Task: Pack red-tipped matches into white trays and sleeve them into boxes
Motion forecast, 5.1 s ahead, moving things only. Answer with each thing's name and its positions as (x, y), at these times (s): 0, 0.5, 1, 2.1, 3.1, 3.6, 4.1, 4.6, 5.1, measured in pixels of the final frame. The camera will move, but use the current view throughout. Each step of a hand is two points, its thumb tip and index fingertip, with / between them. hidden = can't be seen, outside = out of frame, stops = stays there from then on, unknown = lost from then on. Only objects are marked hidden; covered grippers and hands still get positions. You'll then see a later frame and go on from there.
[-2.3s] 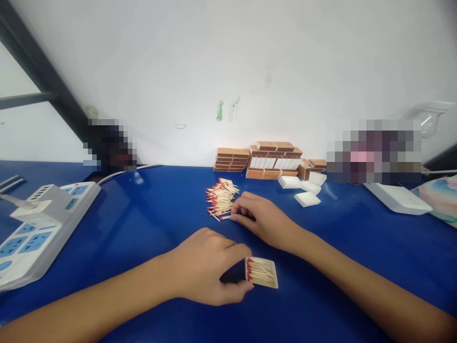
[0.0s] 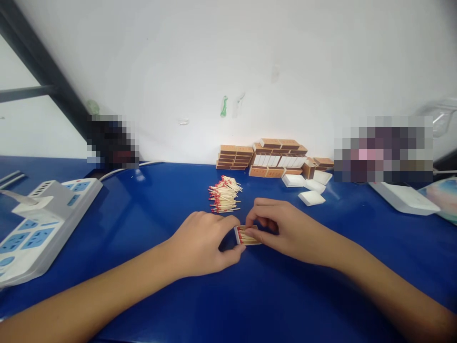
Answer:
white matchbox tray: (248, 235) (248, 237) (248, 231) (262, 264) (256, 250) (245, 231) (247, 233) (254, 250) (243, 229)
pinch of red-tipped matches: hidden hidden hidden (226, 215) (231, 220) (245, 225) (245, 231) hidden hidden
red-tipped match: hidden hidden hidden hidden hidden (241, 216) (241, 216) (241, 218) (241, 229)
left hand: (240, 245)/(237, 234) (239, 246)/(236, 234) (236, 235)/(235, 222) (248, 276)/(241, 263) (243, 261)/(237, 250) (236, 242)/(232, 231) (237, 244)/(233, 232) (241, 259)/(238, 247) (235, 240)/(231, 228)
right hand: (248, 229)/(253, 233) (253, 233)/(256, 239) (261, 205)/(261, 209) (236, 212)/(237, 215) (240, 216)/(244, 220) (256, 221)/(260, 228) (252, 232)/(257, 239) (243, 217)/(244, 219) (252, 223)/(254, 233)

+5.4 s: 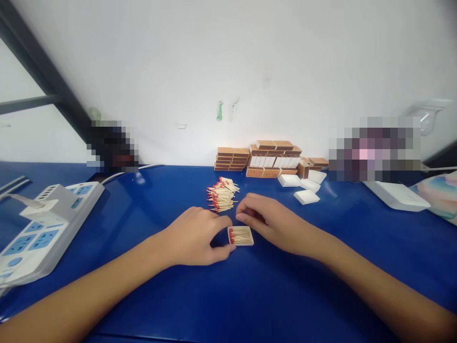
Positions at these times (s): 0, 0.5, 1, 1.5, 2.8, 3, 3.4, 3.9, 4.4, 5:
white matchbox tray: (241, 235) (250, 255) (240, 235) (236, 223) (240, 228) (239, 228) (242, 233) (239, 228) (240, 231) (240, 231)
pinch of red-tipped matches: hidden (221, 211) (239, 216) (241, 219) (241, 225) (240, 225) hidden hidden hidden hidden
left hand: (232, 246)/(228, 235) (238, 265)/(231, 254) (231, 245)/(229, 234) (229, 233)/(225, 223) (231, 238)/(227, 226) (231, 237)/(226, 227) (232, 242)/(229, 229) (231, 237)/(227, 226) (232, 240)/(226, 230) (232, 240)/(225, 230)
right hand: (240, 215)/(241, 221) (228, 211)/(228, 213) (247, 214)/(251, 218) (252, 216)/(254, 221) (248, 224)/(252, 230) (248, 223)/(252, 230) (249, 208)/(253, 211) (244, 226)/(249, 233) (243, 225)/(247, 230) (242, 229)/(248, 236)

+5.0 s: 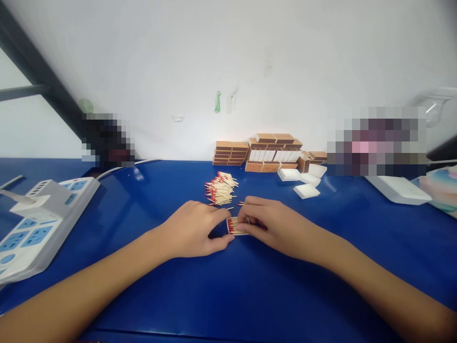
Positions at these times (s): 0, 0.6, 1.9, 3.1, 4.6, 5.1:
white matchbox tray: (239, 227) (233, 227) (239, 216) (236, 214) (235, 196) (233, 197)
brown matchbox sleeve: (304, 162) (304, 162) hidden (309, 165) (277, 208) (269, 202)
left hand: (230, 235)/(223, 226) (230, 236)/(223, 228) (227, 226)/(228, 212) (225, 221)/(226, 207) (226, 210)/(225, 195) (225, 210)/(223, 197)
right hand: (240, 224)/(246, 231) (236, 231)/(244, 238) (302, 158)/(301, 160) (298, 174)/(306, 170) (270, 194)/(265, 198) (272, 212)/(274, 206)

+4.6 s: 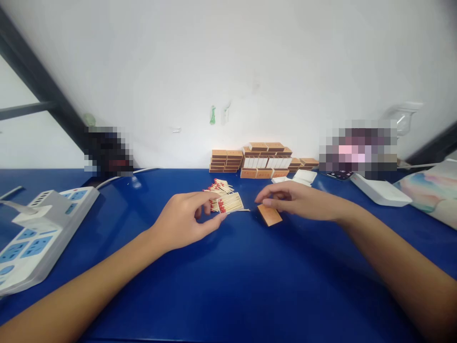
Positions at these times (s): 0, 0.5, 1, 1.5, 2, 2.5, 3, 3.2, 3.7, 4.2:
white matchbox tray: (230, 203) (229, 204) (230, 209) (224, 213) (223, 212) (224, 211) (226, 201) stops
brown matchbox sleeve: (269, 213) (262, 208) (252, 205) (245, 207) (243, 205) (244, 206) (249, 198) stops
left hand: (222, 216)/(221, 202) (222, 216)/(219, 204) (221, 221)/(223, 205) (216, 221)/(217, 212) (215, 220)/(215, 212) (215, 219)/(216, 210) (220, 215)/(224, 198) (224, 212)/(223, 197) (221, 209)/(221, 192) (223, 208)/(222, 192)
right hand: (262, 200)/(259, 204) (265, 217)/(268, 212) (258, 217)/(249, 205) (254, 216)/(244, 202) (253, 214)/(244, 200) (254, 214)/(243, 201) (260, 207)/(249, 191) (261, 204)/(250, 190) (259, 200)/(251, 189) (259, 200)/(249, 190)

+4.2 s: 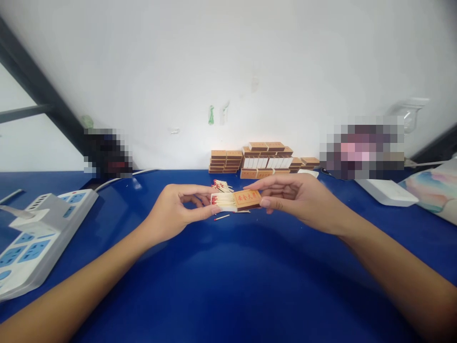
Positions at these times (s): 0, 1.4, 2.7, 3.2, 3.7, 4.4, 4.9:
white matchbox tray: (224, 202) (227, 203) (228, 207) (229, 209) (225, 220) hidden hidden
brown matchbox sleeve: (248, 199) (250, 200) (252, 201) (250, 203) (240, 216) (238, 225) (213, 158)
left hand: (221, 210)/(220, 193) (226, 214)/(222, 194) (231, 221)/(228, 199) (232, 227)/(231, 199) (236, 235)/(237, 203) (242, 255)/(236, 219) (212, 166)/(208, 157)
right hand: (258, 202)/(248, 191) (254, 187)/(236, 189) (250, 192)/(240, 194) (251, 195)/(237, 193) (243, 206)/(227, 209) (240, 214)/(221, 212) (245, 202)/(239, 201)

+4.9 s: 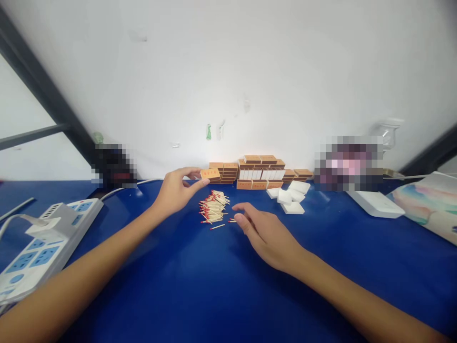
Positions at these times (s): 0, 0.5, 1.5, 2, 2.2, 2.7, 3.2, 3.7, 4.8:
brown matchbox sleeve: (210, 174) (230, 163) stops
white matchbox tray: (285, 196) (285, 196) (230, 233) (231, 242) (230, 240) (232, 244) (231, 249) (225, 238) (230, 252)
red-tipped match: (232, 220) (232, 220) (232, 220) (235, 221) (235, 221) (228, 244) (228, 244) hidden hidden
red-tipped match: (233, 223) (233, 223) (233, 223) (233, 223) (233, 223) (237, 222) (230, 252) hidden hidden
red-tipped match: (218, 227) (218, 227) (218, 227) (218, 227) (218, 227) (218, 227) (218, 227) (222, 235) hidden
left hand: (209, 181)/(206, 172) (230, 165)/(226, 159) (229, 253)/(227, 225) (226, 253)/(222, 239) (225, 251)/(220, 237) (225, 255)/(222, 240) (224, 261)/(218, 250) (219, 248)/(211, 239) (223, 265)/(215, 252)
right hand: (237, 214)/(233, 213) (237, 217)/(240, 226) (245, 240)/(249, 245) (243, 219)/(247, 223) (242, 221)/(245, 225) (242, 220)/(245, 222) (228, 227)/(229, 229) (232, 229)/(235, 235) (213, 217)/(218, 216)

